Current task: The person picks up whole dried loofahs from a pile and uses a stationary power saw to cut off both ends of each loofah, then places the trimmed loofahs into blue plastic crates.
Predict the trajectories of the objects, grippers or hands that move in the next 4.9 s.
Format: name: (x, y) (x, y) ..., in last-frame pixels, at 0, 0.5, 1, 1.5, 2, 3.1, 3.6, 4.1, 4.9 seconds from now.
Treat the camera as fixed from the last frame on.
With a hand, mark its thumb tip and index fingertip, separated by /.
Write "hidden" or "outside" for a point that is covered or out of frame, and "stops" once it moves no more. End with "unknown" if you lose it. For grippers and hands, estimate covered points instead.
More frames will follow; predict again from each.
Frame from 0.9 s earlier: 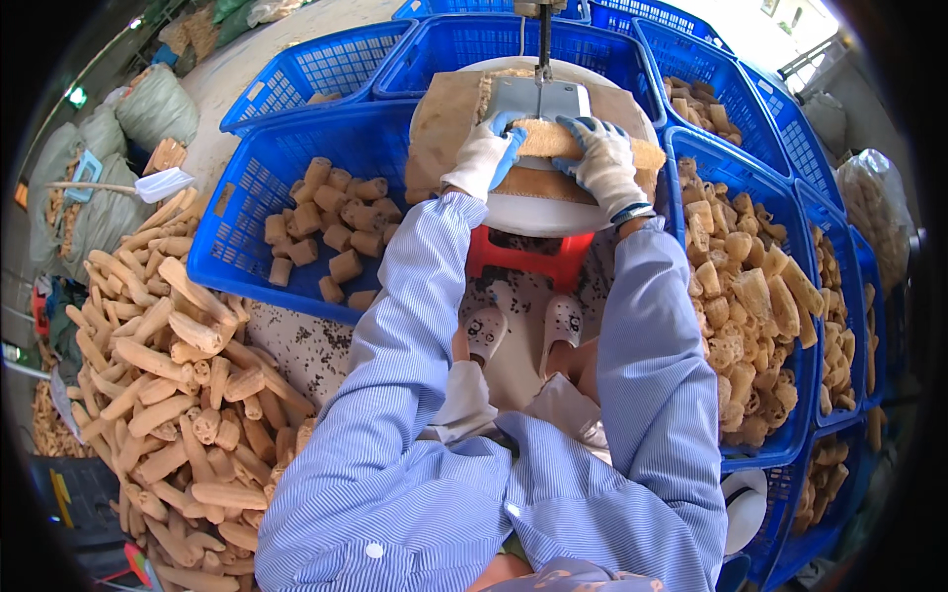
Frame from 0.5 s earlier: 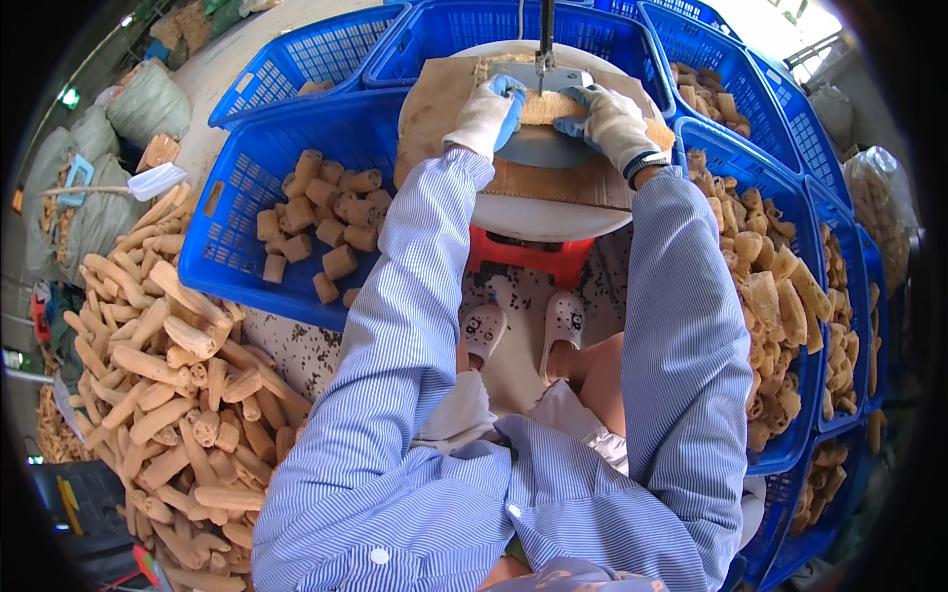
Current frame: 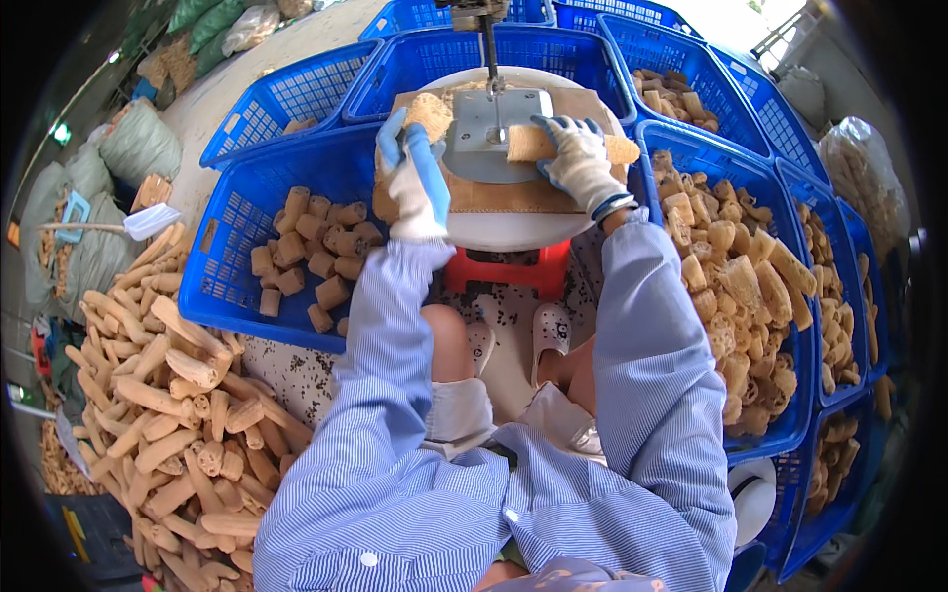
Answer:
long dried loofah: (563, 145) (583, 178) (519, 165) (489, 155) (487, 137) (530, 201) (770, 331) hidden hidden
left hand: (428, 126)/(421, 109) (678, 305)/(698, 263) (468, 164)/(468, 147) (443, 160)/(439, 139) (441, 137)/(439, 122) (479, 186)/(489, 171) (581, 268)/(590, 234) (379, 306)/(359, 270) (257, 518)/(263, 540)
right hand: (542, 159)/(534, 119) (555, 198)/(555, 157) (544, 187)/(559, 132) (530, 166)/(534, 129) (519, 148)/(529, 119) (717, 251)/(682, 232) (751, 349)/(814, 314) (634, 221)/(637, 199) (581, 278)/(576, 257)

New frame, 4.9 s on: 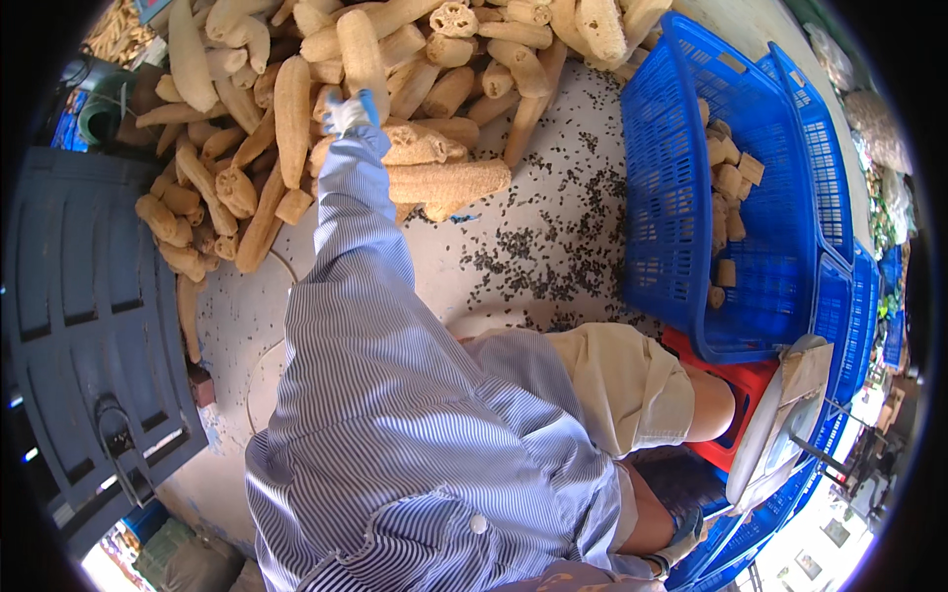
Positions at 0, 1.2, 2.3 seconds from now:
whole dried loofah: (361, 62) (759, 479) (777, 468)
left hand: (373, 89)/(333, 97) (746, 451)/(780, 430) (791, 432)/(791, 426)
right hand: (696, 486)/(707, 480) (727, 456)/(785, 448) (774, 455)/(792, 456)

